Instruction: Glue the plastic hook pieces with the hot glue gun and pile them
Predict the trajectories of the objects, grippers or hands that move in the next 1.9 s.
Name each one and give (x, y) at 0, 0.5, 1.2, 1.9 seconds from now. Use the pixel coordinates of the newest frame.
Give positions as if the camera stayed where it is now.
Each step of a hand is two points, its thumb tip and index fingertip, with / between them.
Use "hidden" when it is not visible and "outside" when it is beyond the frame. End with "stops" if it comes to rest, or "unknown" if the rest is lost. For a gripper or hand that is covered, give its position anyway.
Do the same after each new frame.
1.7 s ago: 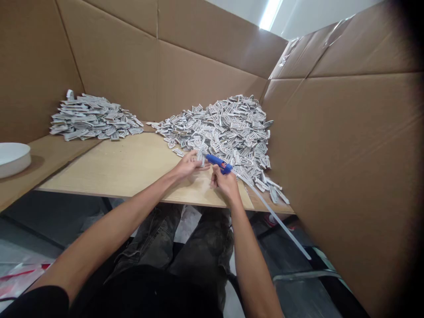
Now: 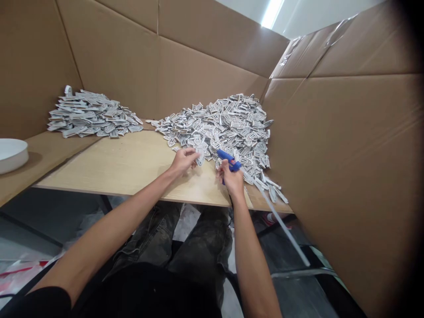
blue hot glue gun: (228, 159) (231, 158) (220, 161) (220, 161)
right hand: (223, 157)/(221, 168) (230, 156)/(223, 168) (218, 159)/(214, 173) (216, 159)/(215, 175)

